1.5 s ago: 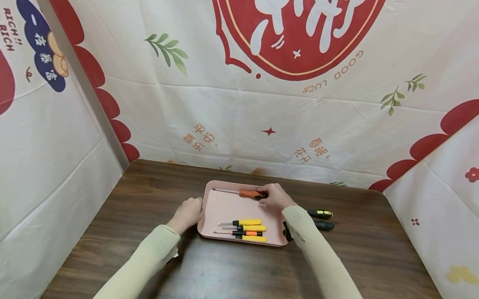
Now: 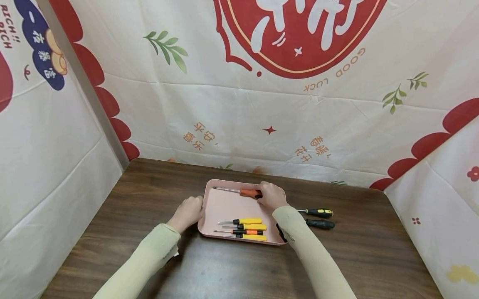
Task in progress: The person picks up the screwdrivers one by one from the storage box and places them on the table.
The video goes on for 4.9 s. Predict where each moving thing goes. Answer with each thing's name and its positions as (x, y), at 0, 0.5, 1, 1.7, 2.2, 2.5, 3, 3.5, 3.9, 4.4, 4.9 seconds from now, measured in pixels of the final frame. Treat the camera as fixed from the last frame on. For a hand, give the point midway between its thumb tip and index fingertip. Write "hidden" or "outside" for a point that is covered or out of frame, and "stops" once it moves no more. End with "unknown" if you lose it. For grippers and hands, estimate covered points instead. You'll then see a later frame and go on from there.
large orange and black screwdriver: (243, 193) (243, 193) (244, 192) (246, 190) (253, 189) (260, 192) (272, 195) (289, 203) (300, 209) (311, 218) (320, 225)
right hand: (263, 195) (264, 195) (264, 196) (268, 194) (276, 194) (282, 196) (294, 201) (312, 208) (324, 215) (335, 225) (345, 233)

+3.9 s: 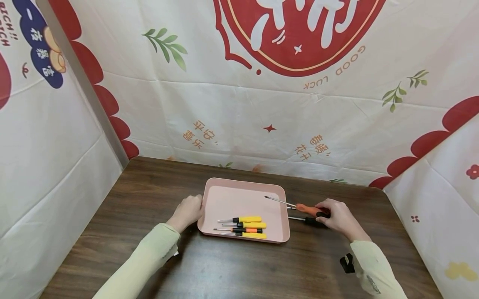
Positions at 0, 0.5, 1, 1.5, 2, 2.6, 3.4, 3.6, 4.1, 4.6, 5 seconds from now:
large orange and black screwdriver: (299, 208) (310, 217) (320, 223) (326, 229) (321, 231) stops
right hand: (323, 214) (335, 223) (344, 231) (350, 235) (345, 235) (342, 235) (344, 234) (346, 234) (346, 233) (346, 234) (343, 223)

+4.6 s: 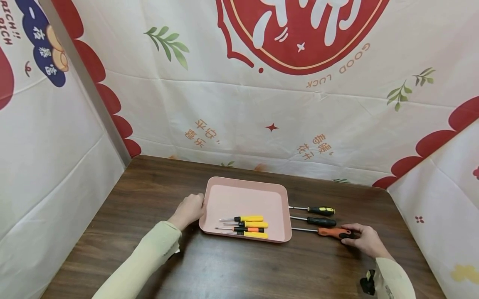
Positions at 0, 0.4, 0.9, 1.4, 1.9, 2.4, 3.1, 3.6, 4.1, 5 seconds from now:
left hand: (211, 204) (211, 204) (211, 204) (211, 204) (210, 204) (211, 204) (217, 196) (252, 201) (260, 211) (260, 218)
right hand: (349, 234) (346, 223) (324, 207) (300, 210) (296, 211) (297, 213) stops

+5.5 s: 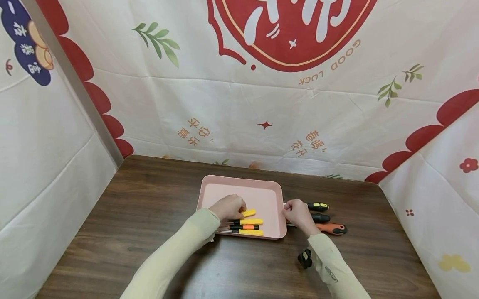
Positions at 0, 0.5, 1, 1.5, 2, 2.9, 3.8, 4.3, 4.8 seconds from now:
small yellow screwdriver: (238, 216) (237, 213) (237, 209) (234, 200) (220, 188) (187, 180) (178, 187) stops
left hand: (251, 216) (248, 215) (252, 212) (249, 202) (235, 190) (203, 182) (193, 188) (195, 190) (197, 189)

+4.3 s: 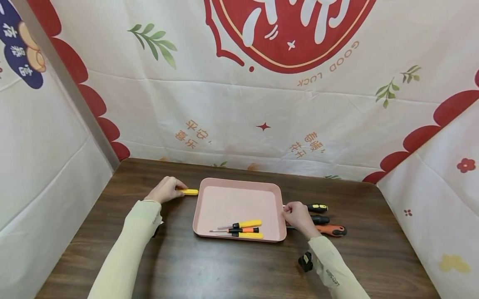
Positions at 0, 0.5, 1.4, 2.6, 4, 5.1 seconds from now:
left hand: (193, 193) (196, 192) (195, 193) (208, 179) (258, 214) (255, 226)

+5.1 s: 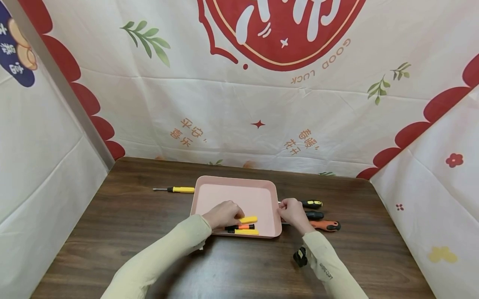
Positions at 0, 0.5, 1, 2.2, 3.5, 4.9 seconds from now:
small yellow screwdriver: (237, 221) (236, 220) (236, 221) (218, 192) (177, 189) (171, 197)
left hand: (250, 223) (250, 222) (249, 222) (232, 193) (191, 191) (186, 197)

